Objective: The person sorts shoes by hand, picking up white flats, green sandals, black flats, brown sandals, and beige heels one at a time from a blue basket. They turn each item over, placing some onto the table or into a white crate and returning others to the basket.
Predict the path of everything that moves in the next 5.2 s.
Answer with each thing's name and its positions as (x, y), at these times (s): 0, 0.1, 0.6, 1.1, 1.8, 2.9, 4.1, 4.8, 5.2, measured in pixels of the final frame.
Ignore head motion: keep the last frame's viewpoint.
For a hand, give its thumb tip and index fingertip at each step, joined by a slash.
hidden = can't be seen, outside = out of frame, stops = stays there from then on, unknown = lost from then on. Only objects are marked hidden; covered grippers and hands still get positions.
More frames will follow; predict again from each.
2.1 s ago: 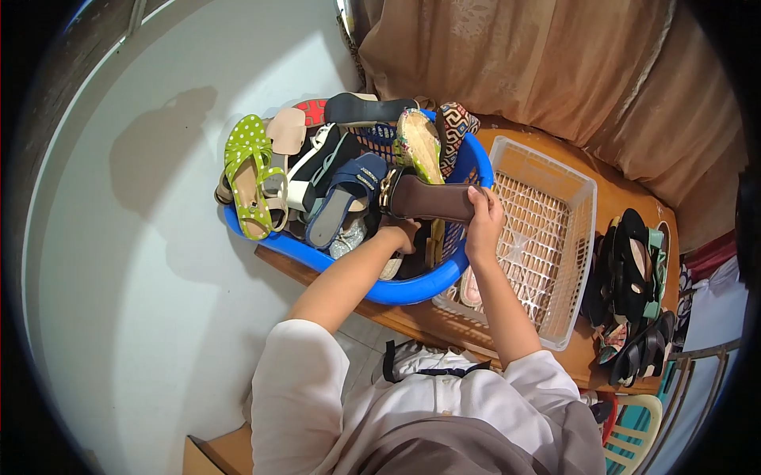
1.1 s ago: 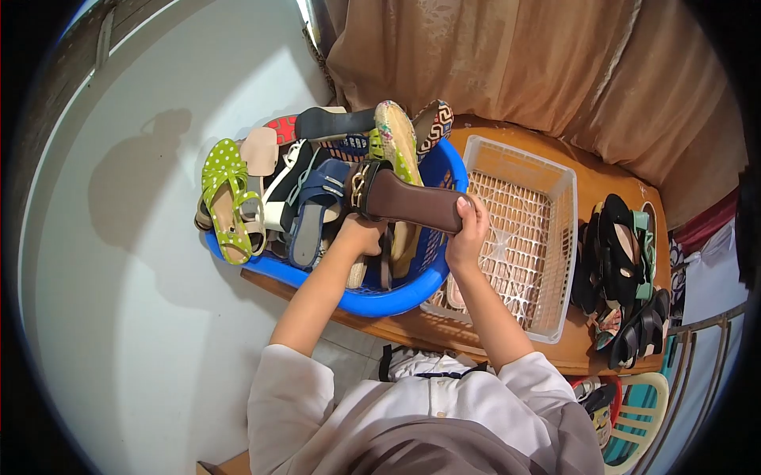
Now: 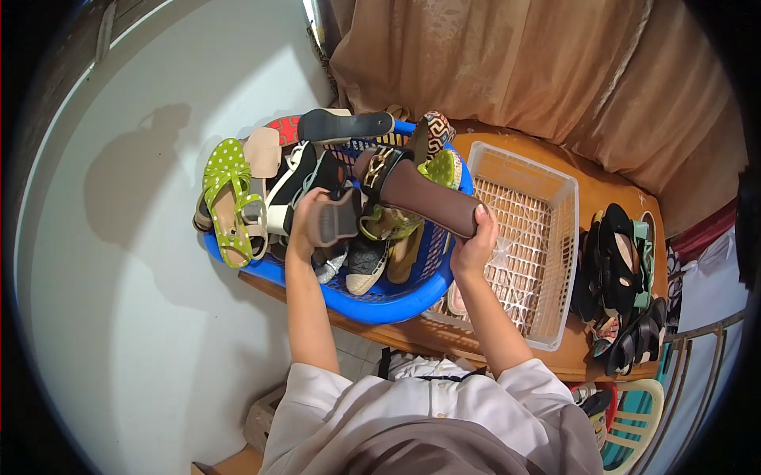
brown slide sandal with gold chain: (416, 192) (418, 190) (416, 191) (408, 186) (451, 173) (577, 215) (504, 232) (484, 238) (467, 241)
brown sandal with two black straps: (334, 218) (365, 238) (387, 253) (380, 246) (367, 223) (428, 245) (410, 251) (397, 248) (396, 249)
left hand: (331, 200)/(335, 199) (349, 211)/(354, 198) (368, 231)/(360, 217) (359, 202)/(346, 191) (303, 175)/(325, 173) (353, 244)/(358, 233) (352, 246)/(355, 237) (353, 246)/(356, 238) (349, 247)/(345, 232)
right hand: (483, 208)/(476, 201) (487, 208)/(481, 202) (488, 207)/(480, 205) (485, 222)/(470, 212) (461, 263)/(468, 235) (533, 242)/(544, 211) (513, 248)/(532, 222) (537, 241)/(529, 237) (512, 249)/(529, 226)

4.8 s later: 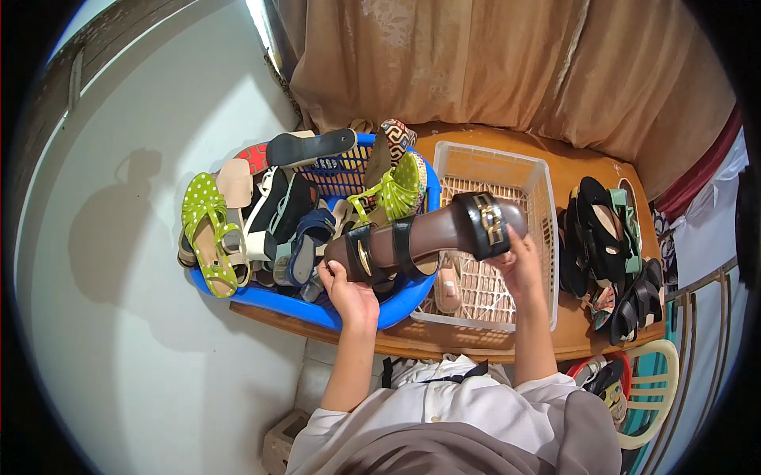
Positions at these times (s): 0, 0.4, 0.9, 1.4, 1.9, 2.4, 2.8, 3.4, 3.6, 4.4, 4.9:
brown slide sandal with gold chain: (452, 230) (439, 237) (431, 240) (436, 231) (581, 252) (625, 251) (658, 281) (656, 275) (658, 272) (648, 278) (648, 278)
brown sandal with two black straps: (371, 254) (370, 255) (371, 253) (381, 247) (514, 272) (601, 296) (641, 311) (643, 295) (644, 291) (642, 299) (642, 299)
left hand: (330, 260)/(332, 252) (327, 261)/(321, 248) (318, 263)/(322, 237) (344, 249)/(326, 237) (495, 286)/(469, 252) (607, 303)/(592, 277) (613, 301)/(610, 305) (594, 301)/(591, 306) (593, 301)/(590, 306) (439, 317)/(441, 332) (272, 250)/(261, 242)
right hand: (510, 225)/(501, 223) (487, 238)/(501, 213) (481, 233)/(489, 211) (509, 238)/(509, 215) (545, 275)/(553, 251) (606, 307)/(623, 281) (655, 301)/(654, 298) (654, 280)/(668, 281) (643, 281)/(661, 273) (582, 262)/(592, 238) (401, 258)/(400, 232)

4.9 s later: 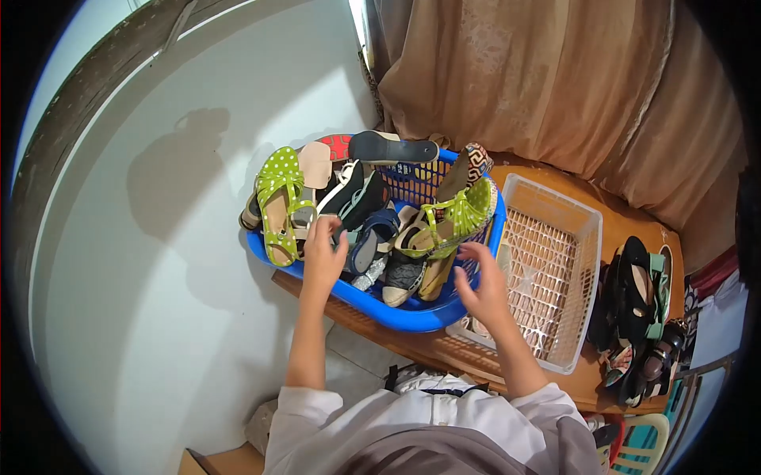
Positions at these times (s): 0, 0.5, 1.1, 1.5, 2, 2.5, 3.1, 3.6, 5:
green polka-dot wedge sandal: (281, 205) (281, 205) (281, 205) (281, 205) (281, 205) (280, 193) (279, 193) (278, 194) (372, 243)
green polka-dot wedge sandal: (452, 221) (452, 221) (452, 221) (452, 221) (452, 221) (452, 221) (452, 221) (452, 221) (469, 218)
white block-heel sandal: (339, 192) (346, 182) (406, 223) (409, 231) stops
mint green block-heel sandal: (353, 208) (353, 208) (353, 208) (369, 211) (390, 218) (373, 228) (373, 228) (373, 228) hidden
left hand: (344, 234)/(336, 224) (348, 200)/(339, 193) (416, 224)/(415, 218) (353, 226)/(347, 221) (385, 231)/(377, 227) (290, 230)/(264, 219) (293, 223)/(264, 209) (288, 218)/(260, 211) (361, 244)/(380, 237)
right hand: (462, 270)/(467, 246) (425, 276)/(430, 267) (427, 275)/(431, 269) (428, 275)/(432, 270) (427, 276)/(431, 271) (426, 277)/(430, 272) (427, 278)/(431, 276) (434, 273)/(437, 260) (483, 189)/(482, 176)

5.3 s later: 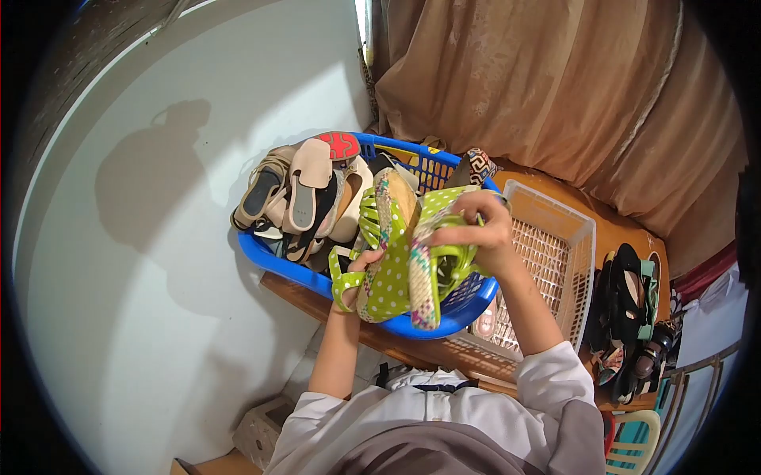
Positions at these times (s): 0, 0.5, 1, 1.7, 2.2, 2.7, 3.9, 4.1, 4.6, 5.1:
green polka-dot wedge sandal: (380, 247) (385, 244) (375, 238) (370, 238) (372, 236) (367, 242) (535, 278) (565, 289) (596, 322) (584, 314)
green polka-dot wedge sandal: (438, 252) (430, 257) (424, 242) (418, 248) (422, 249) (418, 222) (617, 265) (640, 284) (657, 308) (638, 292)
left hand: (375, 253)/(394, 245) (372, 272)/(395, 254) (372, 252)/(392, 241) (372, 252)/(392, 239) (374, 253)/(390, 236) (373, 250)/(393, 234) (541, 291)/(536, 262) (568, 299)/(564, 273) (616, 321)/(613, 301) (615, 324)/(612, 309)
right hand: (445, 238)/(433, 235) (450, 232)/(437, 217) (438, 260)/(412, 259) (408, 258)/(412, 216) (403, 275)/(410, 208) (432, 273)/(439, 196) (613, 319)/(643, 265) (637, 332)/(659, 284) (654, 349)/(670, 310) (636, 329)/(646, 300)

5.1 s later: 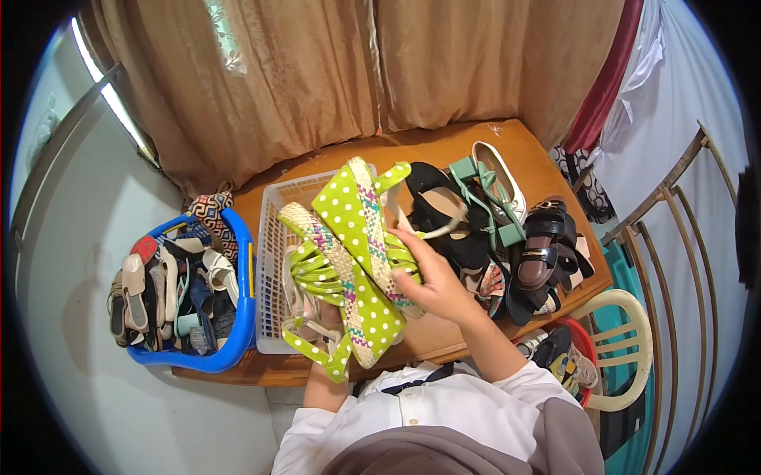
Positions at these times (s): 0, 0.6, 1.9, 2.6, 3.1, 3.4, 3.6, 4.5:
green polka-dot wedge sandal: (339, 285) (441, 268) (488, 202) (497, 214) (491, 211) stops
green polka-dot wedge sandal: (371, 232) (440, 175) (501, 174) (511, 190) (503, 196) stops
left hand: (370, 282)/(373, 262) (428, 273)/(424, 256) (431, 256)/(431, 254) (424, 266)/(426, 265) (356, 276)/(358, 276) (261, 319)/(258, 324) (196, 333)/(194, 335) (143, 309)/(126, 304)
right hand: (395, 278)/(398, 231) (430, 298)/(460, 229) (490, 214)/(522, 173) (512, 183)/(524, 168) (395, 251)/(397, 245) (312, 288)/(310, 284) (258, 302)/(256, 297) (200, 322)/(201, 319)

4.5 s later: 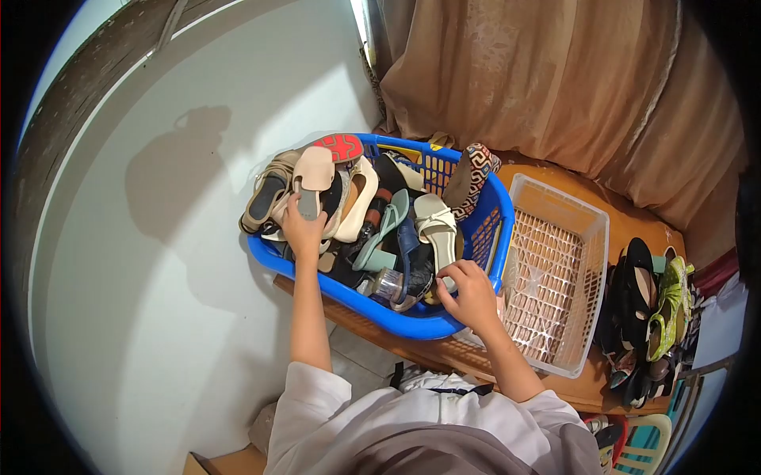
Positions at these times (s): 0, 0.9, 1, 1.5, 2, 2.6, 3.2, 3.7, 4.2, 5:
beige slide sandal: (313, 180) (499, 234) (491, 236) (491, 246) (491, 257) (492, 257) (498, 258) (500, 265) (484, 245) (466, 259)
left hand: (319, 212)/(299, 194) (479, 268)/(458, 229) (471, 257)/(452, 208) (493, 250)/(466, 202) (489, 253)/(472, 216) (492, 246)/(467, 210) (494, 249)/(479, 206) (490, 252)/(465, 203) (481, 239)/(442, 202) (328, 207)/(315, 200)
right hand: (443, 282)/(446, 279) (496, 274)/(510, 237) (492, 277)/(511, 235) (493, 260)/(539, 216) (511, 254)/(521, 223) (514, 252)/(529, 218) (522, 251)/(528, 217) (521, 256)/(535, 224) (465, 314)/(510, 254) (472, 312)/(495, 267)

